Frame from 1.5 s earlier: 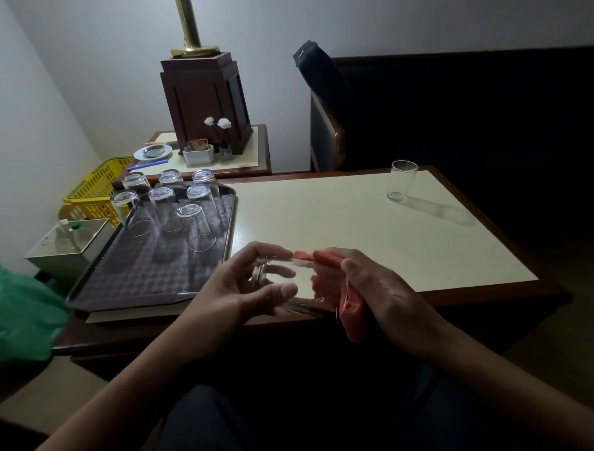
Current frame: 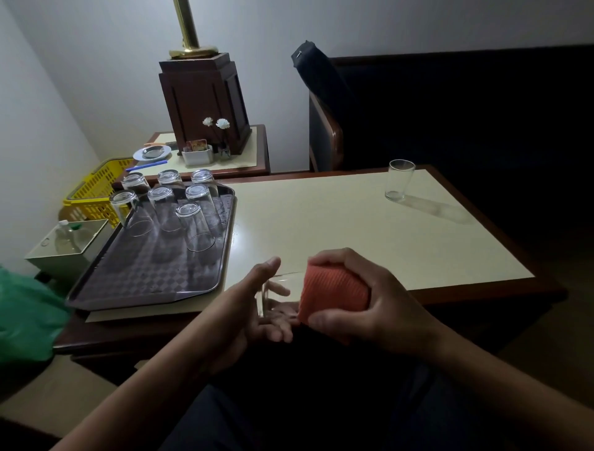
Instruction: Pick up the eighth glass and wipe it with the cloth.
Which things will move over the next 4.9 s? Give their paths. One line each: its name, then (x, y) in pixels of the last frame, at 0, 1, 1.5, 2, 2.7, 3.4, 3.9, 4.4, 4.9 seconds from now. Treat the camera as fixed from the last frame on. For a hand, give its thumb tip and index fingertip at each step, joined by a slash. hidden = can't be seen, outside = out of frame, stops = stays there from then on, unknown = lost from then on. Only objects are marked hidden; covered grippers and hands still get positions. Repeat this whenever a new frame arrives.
clear drinking glass: (303, 298) (308, 286) (306, 283) (300, 289) (302, 282) (302, 306) (296, 296) (312, 297) (282, 282)
red cloth: (332, 293) (346, 285) (342, 282) (337, 291) (342, 284) (338, 285) (342, 323) (351, 317) (349, 271)
left hand: (282, 263)/(293, 290) (294, 294)/(297, 264) (289, 276)/(291, 259) (286, 267)/(287, 273) (293, 288)/(293, 257) (288, 281)/(299, 289) (289, 329)/(300, 269) (307, 330)/(292, 282) (274, 274)/(291, 290)
right hand: (313, 326)/(312, 263) (330, 309)/(318, 260) (316, 322)/(313, 255) (318, 337)/(307, 262) (319, 325)/(312, 258) (323, 296)/(318, 266) (311, 313)/(310, 323) (331, 289)/(323, 287) (346, 255)/(337, 249)

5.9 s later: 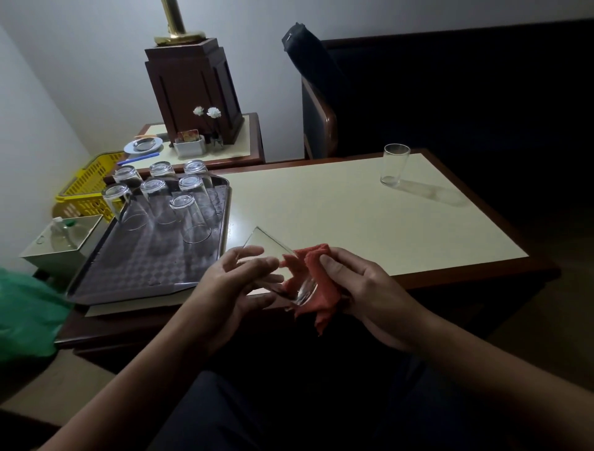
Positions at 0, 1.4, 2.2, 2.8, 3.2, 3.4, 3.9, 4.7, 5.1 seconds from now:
clear drinking glass: (275, 268) (300, 275) (295, 280) (297, 272) (293, 269) (285, 253) (285, 265) (302, 260) (297, 267)
red cloth: (316, 284) (336, 269) (331, 277) (335, 266) (340, 258) (333, 276) (331, 259) (324, 273) (338, 250)
left hand: (273, 265)/(269, 250) (291, 263)/(290, 251) (280, 250)/(287, 273) (289, 271)/(281, 244) (281, 259)/(279, 252) (286, 268)/(262, 239) (281, 276)/(264, 243) (297, 252)/(307, 269) (288, 264)/(311, 272)
right hand: (321, 260)/(303, 253) (317, 314)/(312, 252) (313, 315)/(306, 254) (316, 302)/(307, 249) (329, 240)/(313, 234) (326, 242)/(312, 251) (309, 280)/(315, 233) (323, 261)/(310, 230) (333, 243)/(335, 212)

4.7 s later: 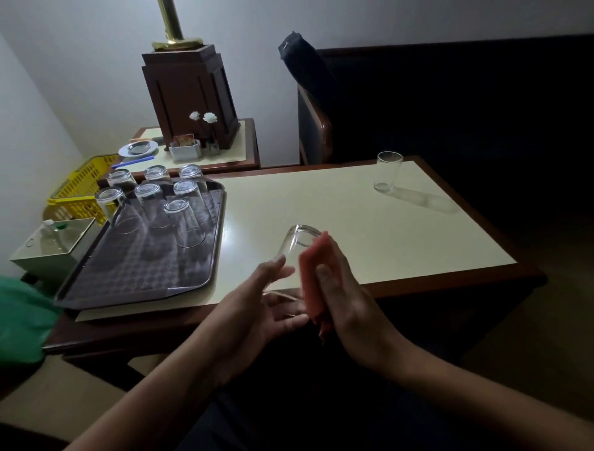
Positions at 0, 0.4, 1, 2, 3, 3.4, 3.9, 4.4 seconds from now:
clear drinking glass: (296, 265) (290, 272) (274, 281) (281, 282) (272, 275) (280, 303) (270, 269) (270, 285)
red cloth: (317, 279) (331, 256) (305, 303) (302, 277) (312, 253) (293, 276) (330, 279) (310, 292)
left hand: (290, 257)/(300, 274) (281, 270)/(305, 278) (267, 265)/(287, 275) (255, 247)/(279, 257) (260, 255)/(277, 275) (276, 278)/(286, 297) (280, 292)/(259, 252) (270, 271)/(292, 274)
right hand: (316, 266)/(304, 236) (326, 249)/(329, 218) (304, 302)/(292, 292) (304, 274)/(296, 234) (325, 270)/(306, 232) (310, 285)/(299, 266) (327, 263)/(307, 254) (308, 271)/(308, 260)

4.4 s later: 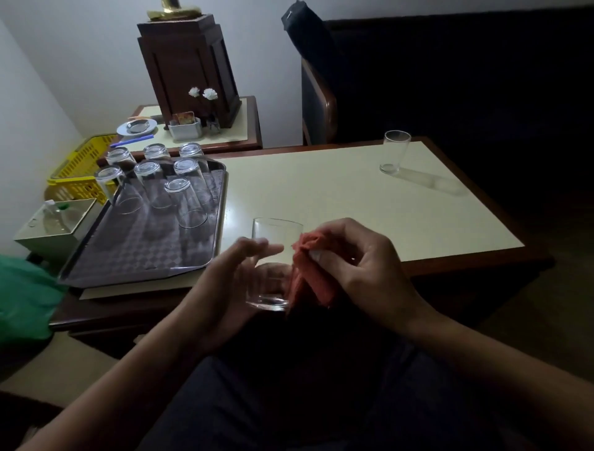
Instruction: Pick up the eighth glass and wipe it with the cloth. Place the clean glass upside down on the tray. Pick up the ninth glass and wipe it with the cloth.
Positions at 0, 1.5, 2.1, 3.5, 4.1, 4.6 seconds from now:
clear drinking glass: (273, 264) (132, 227) (146, 207) hidden (146, 205) (146, 205)
clear drinking glass: (394, 152) (394, 152) (394, 152) (396, 148) (393, 170) (287, 208)
red cloth: (314, 272) (256, 240) (262, 228) (474, 217) (436, 144) (326, 197)
left hand: (273, 250)/(296, 254) (138, 231)/(121, 217) (152, 206)/(126, 188) (413, 153)/(385, 136) (402, 194)/(401, 145) (299, 237)/(299, 186)
right hand: (312, 251)/(312, 240) (254, 221)/(255, 215) (259, 214)/(259, 208) (483, 201)/(484, 189) (444, 137)/(459, 134) (331, 202)/(338, 189)

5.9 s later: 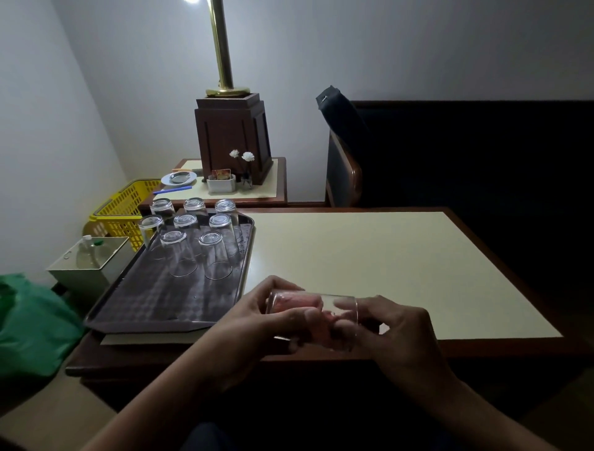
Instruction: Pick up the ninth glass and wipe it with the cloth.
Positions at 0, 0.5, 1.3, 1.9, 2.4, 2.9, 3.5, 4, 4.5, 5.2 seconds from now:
clear drinking glass: (313, 319) (301, 314) (321, 307) (319, 314) (317, 314) (317, 313) (321, 310) (320, 303) (315, 314) (314, 309)
red cloth: (304, 314) (314, 310) (312, 310) (309, 310) (306, 307) (310, 310) (314, 309) (311, 305) (307, 314) (319, 310)
left hand: (316, 314)/(306, 302) (301, 296)/(299, 302) (312, 295)/(312, 302) (308, 316)/(303, 294) (304, 328)/(300, 290) (305, 334)/(303, 297) (312, 306)/(315, 291) (310, 303)/(324, 292) (303, 307)/(307, 298) (299, 331)/(293, 284)
right hand: (337, 319)/(336, 304) (342, 317)/(332, 306) (340, 328)/(317, 288) (339, 320)/(313, 291) (340, 312)/(311, 294) (339, 317)/(314, 290) (348, 312)/(319, 304) (347, 321)/(318, 300) (335, 339)/(312, 298) (344, 329)/(333, 306)

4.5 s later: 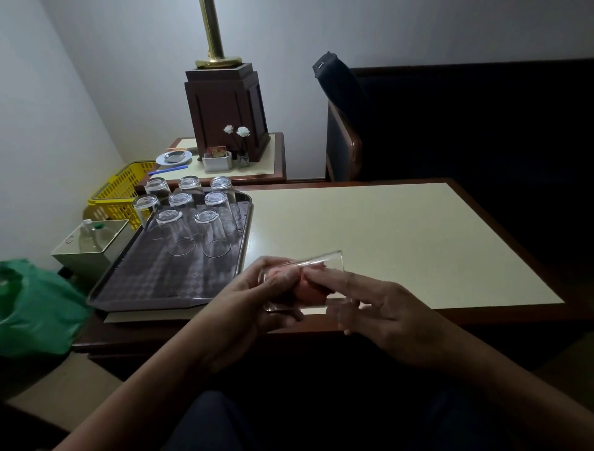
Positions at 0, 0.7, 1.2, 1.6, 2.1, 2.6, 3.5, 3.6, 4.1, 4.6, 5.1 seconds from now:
clear drinking glass: (304, 282) (298, 278) (306, 289) (309, 283) (297, 290) (308, 304) (313, 305) (315, 297) (300, 289) (306, 303) (321, 307)
red cloth: (302, 285) (314, 281) (316, 289) (314, 283) (338, 275) (327, 294) (331, 303) (331, 300) (372, 257) (343, 298) (358, 289)
left hand: (297, 278)/(302, 270) (295, 302)/(288, 256) (311, 315)/(302, 266) (304, 305)/(299, 262) (294, 305)/(291, 274) (301, 288)/(301, 286) (302, 324)/(301, 284) (300, 323)/(298, 278) (291, 285)/(287, 273) (296, 292)/(296, 279) (306, 298)/(307, 273)
right hand: (330, 309)/(307, 269) (340, 299)/(329, 276) (340, 290)/(324, 274) (339, 300)/(325, 280) (377, 258)/(376, 244) (354, 284)/(329, 270) (338, 297)/(332, 278) (338, 290)/(324, 292) (392, 234)/(390, 213) (330, 325)/(325, 277) (352, 271)/(330, 263)

